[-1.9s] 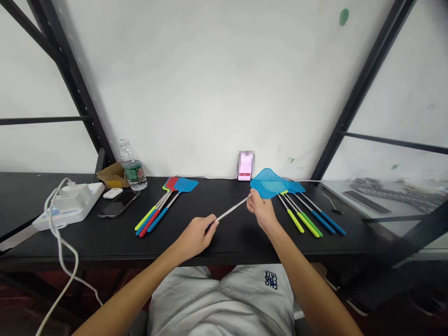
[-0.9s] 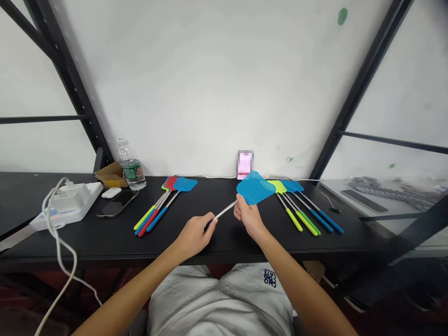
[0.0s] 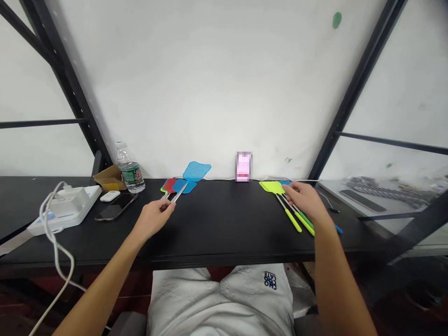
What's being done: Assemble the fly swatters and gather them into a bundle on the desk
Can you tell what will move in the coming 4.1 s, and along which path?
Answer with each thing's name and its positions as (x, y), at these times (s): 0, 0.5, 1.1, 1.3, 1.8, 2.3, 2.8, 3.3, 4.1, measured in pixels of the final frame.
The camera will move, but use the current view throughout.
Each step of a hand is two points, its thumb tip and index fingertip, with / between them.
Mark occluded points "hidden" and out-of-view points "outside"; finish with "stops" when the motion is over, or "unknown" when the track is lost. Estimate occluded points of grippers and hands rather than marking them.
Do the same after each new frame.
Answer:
blue fly swatter: (182, 189) (177, 198) (175, 202) stops
lime yellow fly swatter: (290, 205) (290, 205) (290, 205) (291, 204) (291, 203) (295, 201) (295, 194) (301, 172) (239, 201)
left hand: (175, 204)/(172, 212) (170, 209)/(166, 214) (169, 209)/(166, 212) (169, 210)/(166, 211) (172, 209)/(165, 212) (172, 208)/(166, 212) (171, 207)/(165, 211) (190, 211)/(184, 216) (216, 230)/(212, 238)
right hand: (283, 187)/(287, 196) (294, 199)/(302, 202) (292, 208)/(298, 210) (291, 209)/(296, 210) (290, 208)/(294, 209) (292, 207)/(295, 206) (295, 201)/(298, 203) (289, 175)/(285, 184) (238, 192)/(231, 204)

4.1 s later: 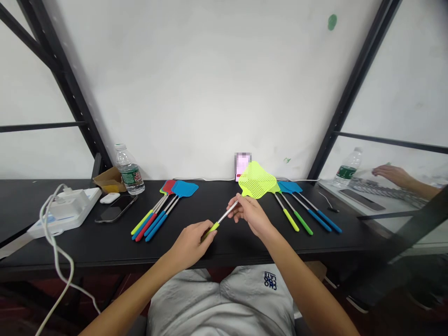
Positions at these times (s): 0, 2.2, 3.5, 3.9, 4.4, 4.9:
left hand: (215, 231)/(211, 239) (237, 202)/(236, 207) stops
right hand: (236, 193)/(230, 205) (243, 193)/(243, 207) (244, 193)/(242, 204) (243, 193)/(242, 205) (242, 195)/(242, 207) (241, 195)/(241, 208)

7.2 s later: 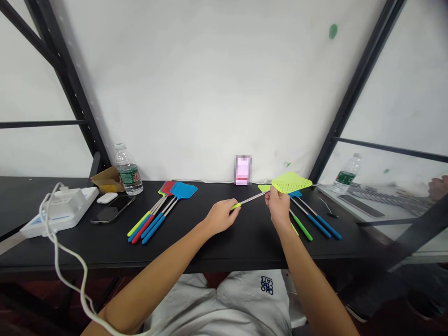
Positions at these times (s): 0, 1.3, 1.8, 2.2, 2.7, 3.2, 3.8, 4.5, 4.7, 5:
lime yellow fly swatter: (262, 194) (279, 191) (278, 191) (277, 192) (276, 192) (273, 192) (260, 195) (242, 203) stops
left hand: (239, 208)/(237, 212) (227, 206)/(224, 208) (222, 205)/(220, 207) (238, 210)/(236, 214) (243, 213)/(240, 218) (242, 210)/(241, 215) (245, 211)/(242, 214) (247, 206)/(243, 214) stops
right hand: (271, 186)/(268, 198) (286, 184)/(283, 193) unknown

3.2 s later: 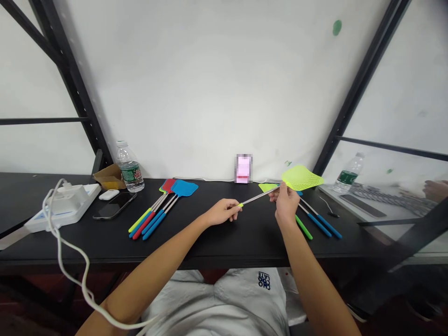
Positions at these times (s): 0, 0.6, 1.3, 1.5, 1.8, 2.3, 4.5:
lime yellow fly swatter: (274, 190) (260, 193) (242, 201) (243, 201) (242, 202) (246, 200) (248, 200)
left hand: (242, 208)/(242, 213) (245, 209)/(242, 212) (248, 204)/(243, 212) (246, 204)/(242, 212) (246, 204)/(241, 212) (246, 207)/(239, 214) (235, 206)/(230, 211)
right hand: (283, 180)/(277, 189) (264, 185)/(261, 195) (245, 198)/(246, 207) (244, 198)/(246, 206) (244, 198)/(246, 206) (252, 194)/(254, 202) unknown

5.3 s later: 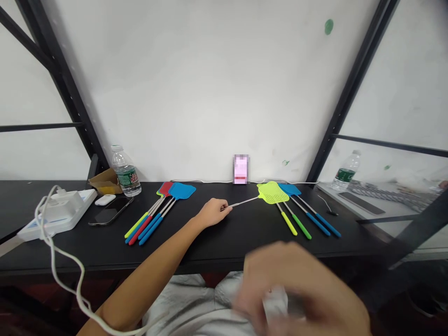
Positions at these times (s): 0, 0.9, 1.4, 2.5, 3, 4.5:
lime yellow fly swatter: (245, 202) (245, 204) (239, 203) (238, 201) (179, 194) (171, 203)
lime yellow fly swatter: (280, 209) (280, 209) (280, 209) (280, 209) (280, 209) (275, 196)
lime yellow handle grip: (289, 223) (289, 223) (289, 223) (289, 223) (289, 223) (280, 215)
left hand: (232, 208)/(227, 213) (232, 209)/(227, 215) (233, 207)/(226, 213) (230, 208)/(226, 213) (182, 198)/(175, 208) (172, 208)/(169, 209)

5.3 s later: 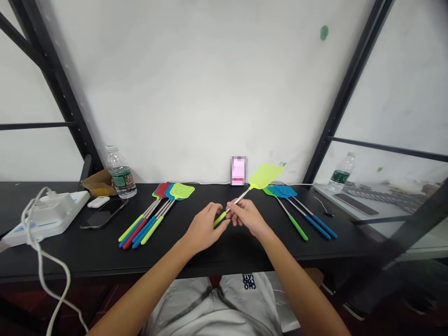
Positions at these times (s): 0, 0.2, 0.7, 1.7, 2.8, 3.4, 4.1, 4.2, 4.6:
lime yellow fly swatter: (244, 194) (245, 197) (245, 197) (262, 191) (235, 198) (235, 197) (243, 197) (238, 199) (231, 204)
lime yellow handle grip: (221, 218) (219, 219) hidden hidden (182, 229) stops
silver metal swatter rod: (238, 200) (238, 202) (233, 206) (239, 200) (201, 250) (197, 252) (210, 234) (216, 232) (219, 223)
left hand: (226, 220)/(225, 214) (224, 220)/(224, 224) (223, 217)/(220, 223) (210, 216)/(208, 220) (227, 217)/(224, 226) (227, 214)/(223, 225) (217, 205)/(216, 214) (216, 205)/(215, 213) (215, 204)/(212, 208)
right hand: (229, 203)/(228, 209) (228, 202)/(225, 213) (237, 194)/(233, 207) (263, 185)/(257, 193) (226, 204)/(225, 216) (224, 205)/(227, 221) (240, 207)/(240, 216) (238, 209)/(239, 220) (236, 213)/(238, 220)

